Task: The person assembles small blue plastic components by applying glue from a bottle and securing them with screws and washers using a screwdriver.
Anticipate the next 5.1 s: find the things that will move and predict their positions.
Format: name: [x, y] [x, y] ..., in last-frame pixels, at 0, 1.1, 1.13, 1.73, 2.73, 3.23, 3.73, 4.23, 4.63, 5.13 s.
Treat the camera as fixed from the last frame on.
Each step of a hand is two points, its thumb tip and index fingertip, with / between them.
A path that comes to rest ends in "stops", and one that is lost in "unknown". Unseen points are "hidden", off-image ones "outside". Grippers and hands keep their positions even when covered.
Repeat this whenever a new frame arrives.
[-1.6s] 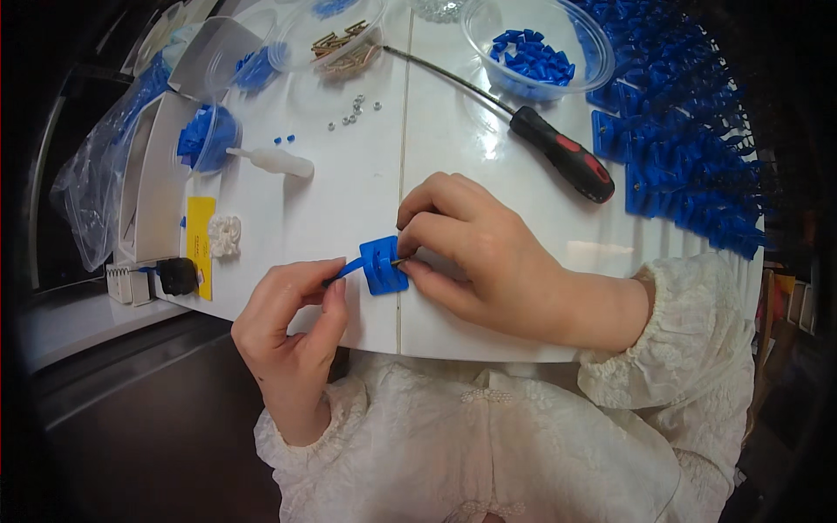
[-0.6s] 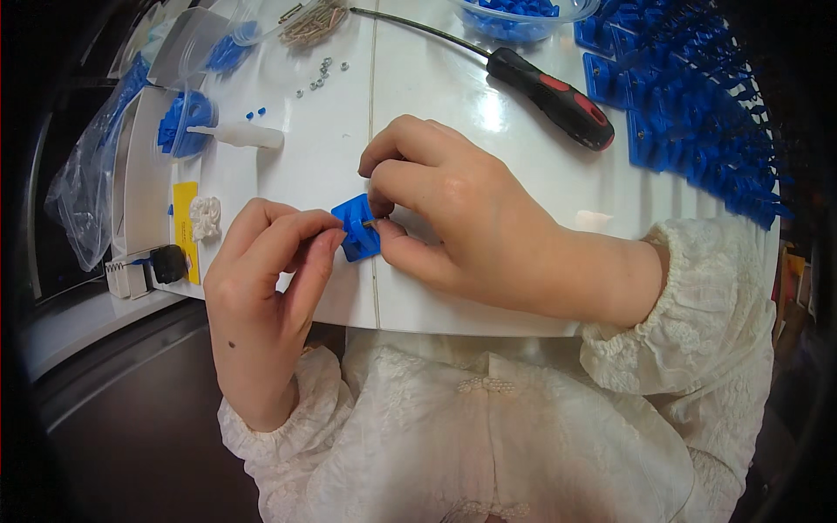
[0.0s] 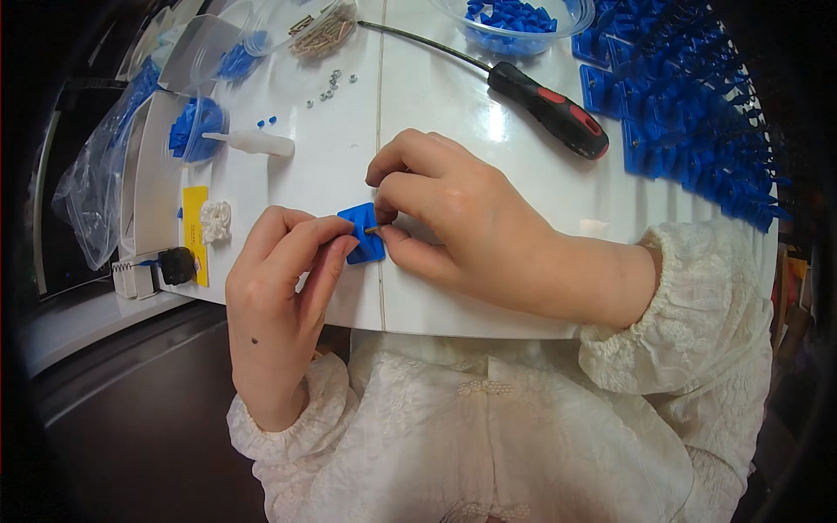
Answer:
blue plastic pivot arm: [358, 233] [339, 240] [338, 238] [347, 243] [354, 237] [362, 234] [366, 232] [357, 237] [351, 241] [342, 246]
brass screw: [373, 230] [371, 229] [370, 227] [371, 230] [373, 229] [375, 229] [376, 227] [373, 231] [373, 232] [357, 253]
left hand: [339, 243]/[339, 225] [343, 238]/[337, 214] [344, 238]/[339, 215] [351, 247]/[346, 224] [348, 245]/[340, 223] [355, 248]/[347, 232] [356, 242]/[348, 230] [352, 242]/[343, 223] [380, 258]/[354, 218] [366, 255]/[337, 217]
right hand: [396, 231]/[399, 213] [387, 227]/[388, 210] [387, 226]/[388, 210] [389, 230]/[391, 214] [383, 234]/[393, 219] [393, 230]/[391, 217] [395, 231]/[390, 218] [400, 234]/[383, 214] [394, 240]/[372, 211] [378, 240]/[347, 211]

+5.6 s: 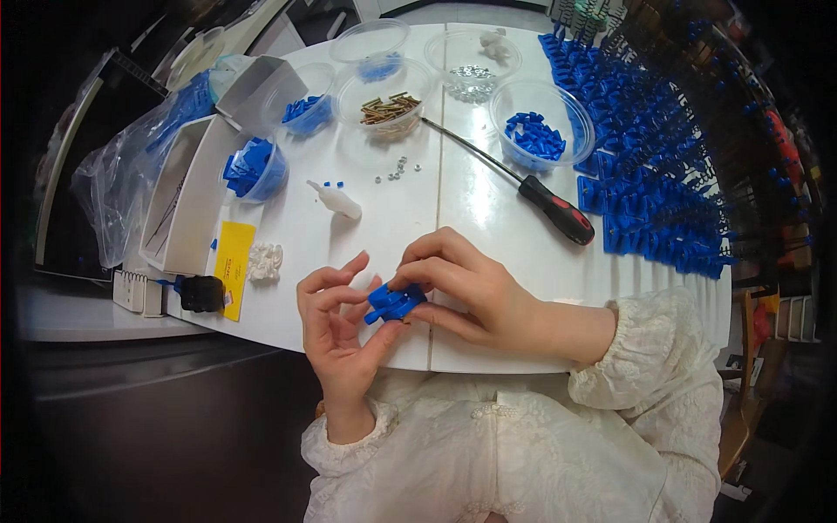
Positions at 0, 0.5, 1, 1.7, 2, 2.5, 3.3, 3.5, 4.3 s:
blue plastic pivot arm: [378, 312] [372, 315] [368, 310] [368, 303] [370, 306] [366, 308] [370, 309] [364, 310] [361, 312]
small silver nut: [417, 167] [417, 167] [417, 167] [404, 240] [391, 278] hidden hidden hidden hidden
left hand: [404, 318]/[359, 294] [397, 329]/[372, 297] [392, 324]/[368, 293] [389, 317]/[357, 288] [389, 318]/[360, 291] [387, 318]/[360, 291] [393, 317]/[382, 282] [395, 321]/[379, 284] [387, 325]/[369, 285]
right hand: [417, 316]/[401, 283] [420, 323]/[405, 294] [419, 189]/[424, 174] [422, 235]/[415, 227] [412, 282]/[402, 271] [413, 290]/[399, 278] [415, 294]/[403, 281] [410, 303]/[399, 283] [412, 312]/[391, 281]

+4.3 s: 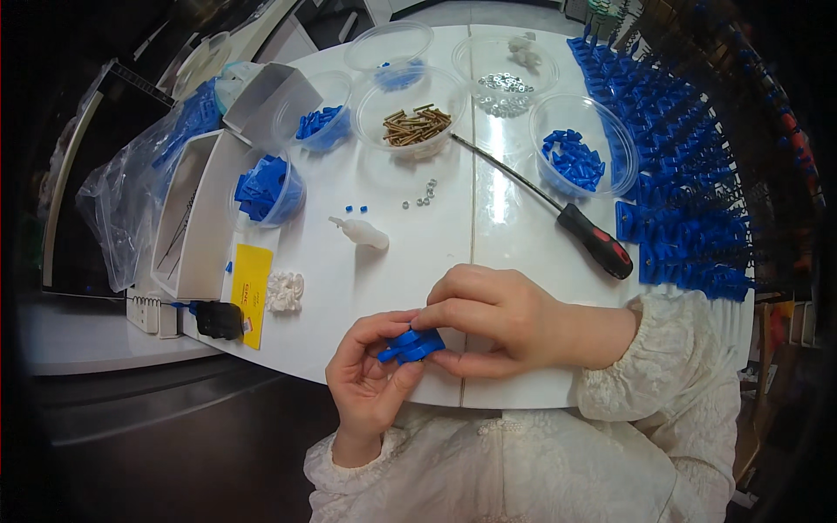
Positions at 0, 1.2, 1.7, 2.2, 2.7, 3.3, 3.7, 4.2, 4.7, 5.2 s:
blue plastic square base: [418, 344] [343, 306] [318, 321] [322, 318] [321, 315] [316, 316] stops
blue plastic pivot arm: [392, 353] [343, 334] [322, 348] [325, 347] [326, 345] [322, 347] stops
brass screw: hidden [340, 320] [317, 330] [326, 329] [327, 325] [323, 327] [325, 326] [321, 323] [319, 324] [314, 321]
screwdriver with black and red handle: [572, 220] [572, 220] [575, 221] [596, 234] [584, 341] [529, 335] [523, 336] [517, 341] [518, 339] [525, 331]
left hand: [419, 364]/[399, 324] [320, 319]/[330, 296] [300, 335]/[310, 301] [297, 336]/[307, 302] [299, 335]/[303, 302] [298, 335]/[293, 317] [300, 334]/[294, 318] [298, 337]/[294, 318] [297, 337]/[294, 316] [292, 334]/[297, 304]
right hand: [446, 352]/[425, 323] [485, 322]/[470, 297] [599, 262]/[605, 222] [629, 268]/[628, 240] [619, 344]/[629, 304] [570, 342]/[557, 317] [564, 349]/[553, 318] [558, 355]/[549, 327] [566, 349]/[550, 326] [569, 337]/[556, 312]

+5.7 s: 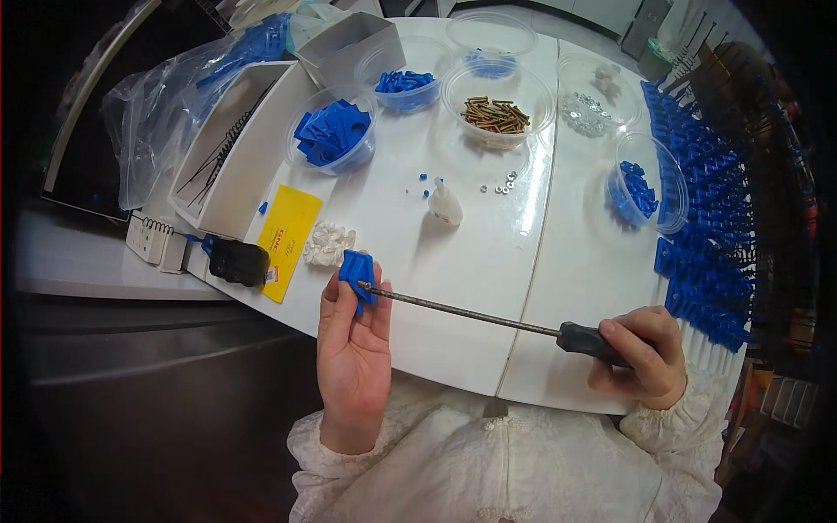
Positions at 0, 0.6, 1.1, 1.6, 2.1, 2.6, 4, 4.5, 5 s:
blue plastic square base: [357, 275] [358, 275] [365, 274] [352, 277] [352, 276] [351, 277] [347, 280] stops
brass screw: [365, 285] [370, 285] [382, 286] [372, 286] [372, 285] [370, 286] [367, 291] [364, 291] [358, 292]
screwdriver with black and red handle: [572, 337] [574, 335] [572, 327] [560, 311] [559, 303] [555, 300] [557, 298] [559, 292] [553, 297]
left hand: [335, 293]/[341, 266] [339, 296]/[338, 272] [351, 295]/[344, 282] [340, 298]/[332, 288] [341, 298]/[331, 290] [343, 300]/[332, 295] [335, 305]/[328, 297] [332, 304]/[324, 292] [328, 305]/[321, 292]
right hand: [599, 352]/[602, 326] [604, 350]/[603, 326] [609, 342]/[614, 310] [603, 327]/[598, 285] [602, 314]/[594, 273] [603, 306]/[598, 282] [623, 295]/[615, 271] [628, 292]/[619, 271] [626, 308]/[620, 279]

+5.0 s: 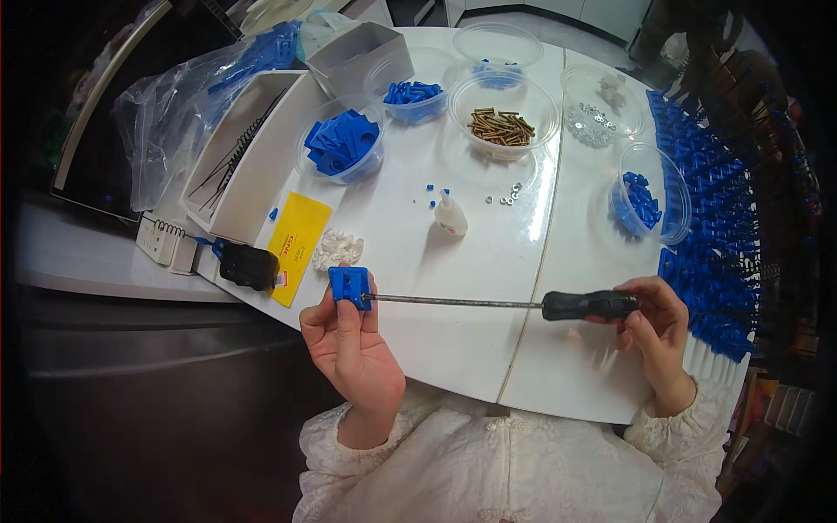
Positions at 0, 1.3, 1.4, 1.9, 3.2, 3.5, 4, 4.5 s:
blue plastic square base: [351, 286] [352, 287] [352, 287] [355, 286] [367, 284] stops
screwdriver with black and red handle: [556, 306] [562, 320] [560, 313] [563, 308] [590, 304] [584, 304] stops
left hand: [337, 308]/[330, 296] [340, 307]/[327, 299] [340, 308]/[326, 300] [343, 306]/[331, 307] [364, 307]/[344, 305] stops
right hand: [627, 317]/[622, 288] [637, 334]/[632, 298] [635, 323]/[626, 292] [635, 321]/[630, 293] [652, 299]/[632, 284] [640, 325]/[624, 290] [640, 310]/[627, 295] [639, 309]/[625, 286]

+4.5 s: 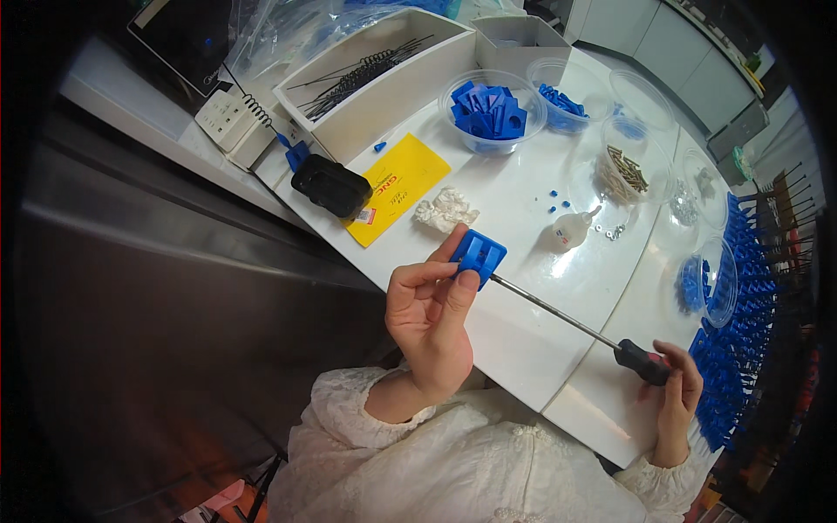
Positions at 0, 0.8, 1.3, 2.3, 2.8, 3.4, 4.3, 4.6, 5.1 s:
right hand: [674, 368]/[665, 346] [681, 371]/[668, 354] [669, 385]/[664, 355] [660, 376]/[667, 338] [659, 382]/[672, 350] [654, 387]/[662, 353] [660, 379]/[653, 359] [658, 382]/[659, 358] [652, 386]/[653, 364]

